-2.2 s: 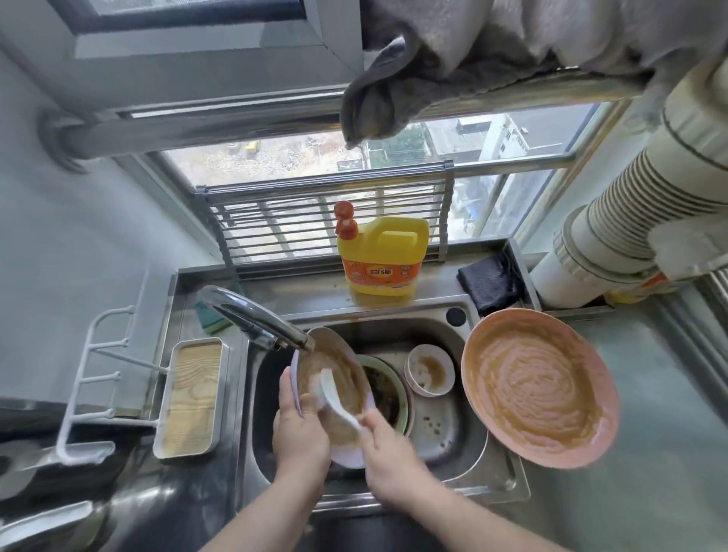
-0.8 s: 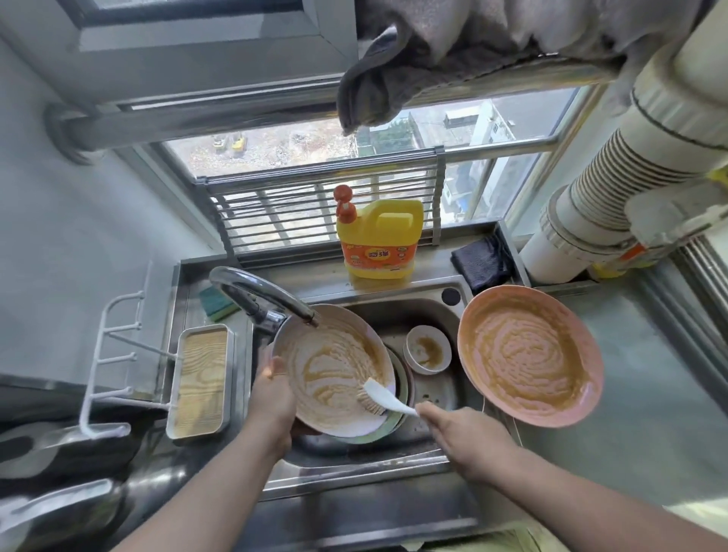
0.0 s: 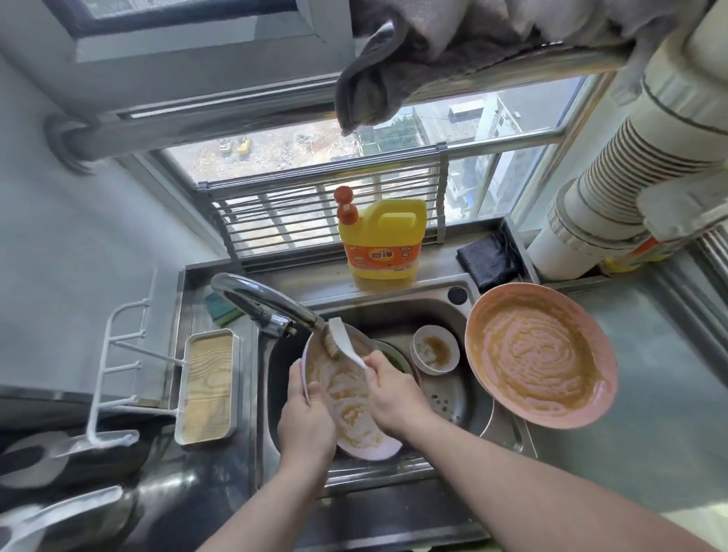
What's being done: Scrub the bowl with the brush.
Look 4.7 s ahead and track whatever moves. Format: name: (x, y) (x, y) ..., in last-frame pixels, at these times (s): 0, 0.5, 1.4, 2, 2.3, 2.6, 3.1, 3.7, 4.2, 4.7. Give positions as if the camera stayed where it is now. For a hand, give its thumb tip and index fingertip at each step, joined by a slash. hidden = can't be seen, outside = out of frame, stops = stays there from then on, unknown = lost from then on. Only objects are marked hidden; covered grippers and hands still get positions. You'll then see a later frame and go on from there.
white dish brush: (346, 346) (382, 360) (354, 427) (327, 382) (340, 384) (337, 369) (368, 421) (372, 423) (352, 431) (325, 357)
large lavender bowl: (347, 393) (346, 382) (350, 363) (356, 377) (366, 391) (373, 381) (351, 358) (339, 363) (324, 375) (353, 379)
left hand: (310, 378)/(304, 353) (313, 396)/(314, 342) (316, 384)/(318, 334) (327, 393)/(309, 339) (326, 373)/(324, 350) (308, 366)/(322, 349) (292, 353)/(300, 342) (291, 351)/(297, 348) (277, 362)/(282, 345) (303, 360)/(301, 346)
right hand: (372, 367)/(366, 373) (400, 391)/(397, 389) (384, 452)/(381, 440) (353, 414)/(347, 417) (364, 408)/(359, 416) (358, 389)/(350, 398) (400, 441)/(406, 444) (406, 438)/(411, 440) (382, 452)/(387, 454) (352, 376)/(348, 380)

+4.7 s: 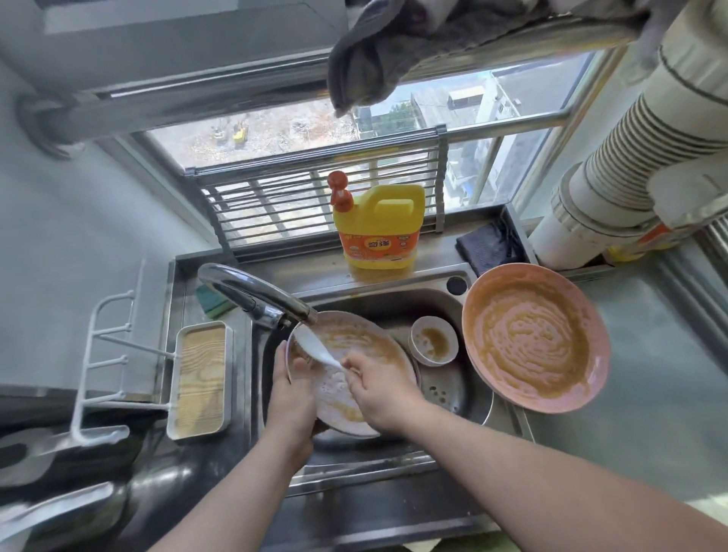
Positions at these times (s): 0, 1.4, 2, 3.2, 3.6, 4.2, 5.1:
white dish brush: (320, 349) (356, 346) (398, 393) (392, 341) (543, 323) (507, 328) (379, 356)
large lavender bowl: (348, 371) (360, 396) (348, 404) (343, 359) (487, 349) (548, 340) (548, 340)
green bowl: (393, 400) (393, 400) (393, 400) (393, 400) (393, 400) (393, 400) (359, 375)
left hand: (297, 352)/(295, 338) (353, 410)/(329, 361) (282, 379)/(301, 359) (277, 361)/(279, 340) (429, 350)/(432, 334) (402, 370)/(408, 367) (310, 402)/(312, 397)
right hand: (347, 368)/(343, 372) (378, 374)/(367, 378) (434, 401)/(437, 405) (407, 379)/(429, 387) (562, 377)/(578, 390) (528, 378)/(560, 400) (414, 386)/(407, 387)

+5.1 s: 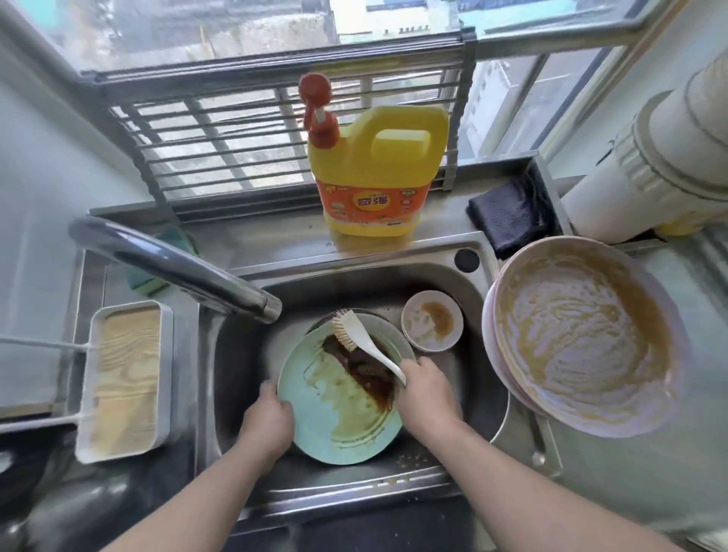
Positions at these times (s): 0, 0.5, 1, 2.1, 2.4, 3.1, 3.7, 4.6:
white dish brush: (366, 345) (373, 363) (389, 344) (366, 388) (379, 359) (327, 406) (344, 339) (380, 346)
green bowl: (344, 390) (346, 423) (348, 414) (310, 365) (316, 364) (315, 361) (350, 395) (320, 376)
left hand: (279, 401)/(281, 393) (278, 426)/(300, 421) (271, 448)/(298, 386) (250, 376)/(255, 358) (249, 366)/(271, 356) (254, 362)/(267, 352) (285, 372)/(293, 350) (253, 353)/(274, 333)
right hand: (408, 383)/(401, 384) (425, 403)/(419, 399) (417, 376)/(432, 400) (410, 429)/(393, 416) (427, 395)/(404, 382) (388, 437)/(368, 427) (386, 371)/(368, 364) (431, 396)/(409, 380)

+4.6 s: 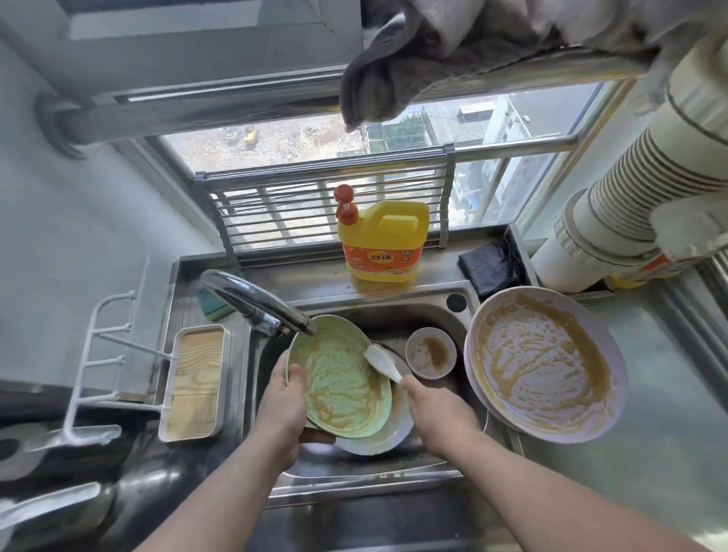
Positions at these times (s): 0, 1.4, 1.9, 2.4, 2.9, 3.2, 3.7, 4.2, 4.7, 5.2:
white dish brush: (384, 365) (374, 341) (329, 353) (340, 422) (395, 403) (319, 383) (342, 358) (358, 410) (515, 344) (513, 351)
green bowl: (339, 377) (349, 381) (352, 372) (352, 375) (335, 372) (340, 371) (348, 387) (321, 375) (462, 386) (557, 360)
left hand: (292, 363)/(308, 349) (309, 363)/(308, 344) (315, 353)/(317, 342) (296, 352)/(305, 337) (280, 352)/(283, 340) (282, 369)/(288, 355) (290, 379)/(302, 364) (267, 369)/(278, 360) (397, 363)/(409, 360) (387, 388)/(393, 374)
right hand: (423, 406)/(406, 393) (396, 362)/(390, 364) (348, 374)/(340, 381) (371, 444)/(367, 442) (432, 423)/(427, 418) (346, 408)/(345, 409) (363, 391)/(356, 389) (380, 441)/(372, 434) (544, 401)/(556, 404) (523, 408)/(555, 436)

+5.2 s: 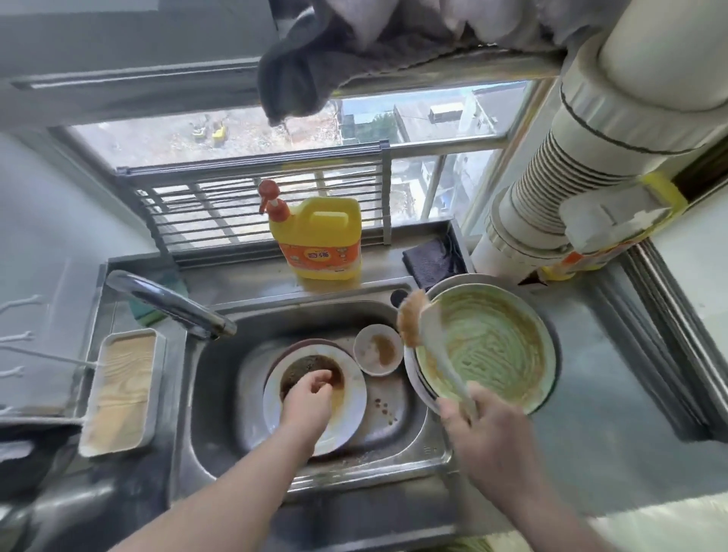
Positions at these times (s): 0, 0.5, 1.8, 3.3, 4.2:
white dish brush: (436, 345) (321, 373) (320, 372) (332, 382) (329, 374)
white shallow bowl: (315, 398) (313, 395) (286, 406) (265, 388) (269, 387)
left hand: (326, 388)/(333, 374) (269, 417)/(265, 402) (243, 404)/(251, 394) (219, 372)/(234, 363) (219, 369)/(239, 363)
right hand: (445, 400)/(472, 425) (354, 399)/(350, 394) (356, 407)/(334, 388) (361, 410)/(356, 426) (357, 398)/(355, 405)

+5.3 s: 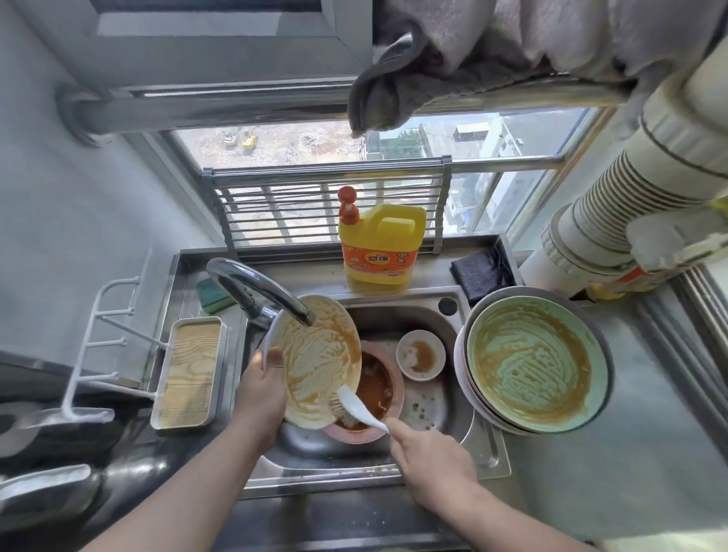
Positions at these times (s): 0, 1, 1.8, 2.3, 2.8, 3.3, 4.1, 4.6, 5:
white dish brush: (357, 409) (315, 378) (340, 347) (368, 346) (471, 311) (560, 349) (367, 378) (360, 368) (358, 367)
white shallow bowl: (313, 362) (339, 384) (345, 388) (341, 368) (415, 354) (520, 374) (533, 372) stops
small pink bowl: (371, 393) (371, 393) (371, 393) (371, 393) (371, 393) (371, 393) (357, 385) (342, 388) (344, 390)
left hand: (276, 341)/(283, 344) (289, 352)/(310, 355) (304, 366)/(314, 355) (295, 352)/(304, 338) (356, 345)/(365, 340) (463, 373)/(469, 360) (323, 410)/(312, 394) (316, 408)/(314, 404) (315, 407)/(308, 400)
right hand: (391, 438)/(393, 428) (336, 409)/(323, 411) (361, 377)/(354, 383) (392, 372)/(384, 376) (486, 366)/(501, 376) (583, 391)/(601, 407) (404, 411)/(401, 415) (388, 400)/(383, 391) (391, 400)/(388, 390)

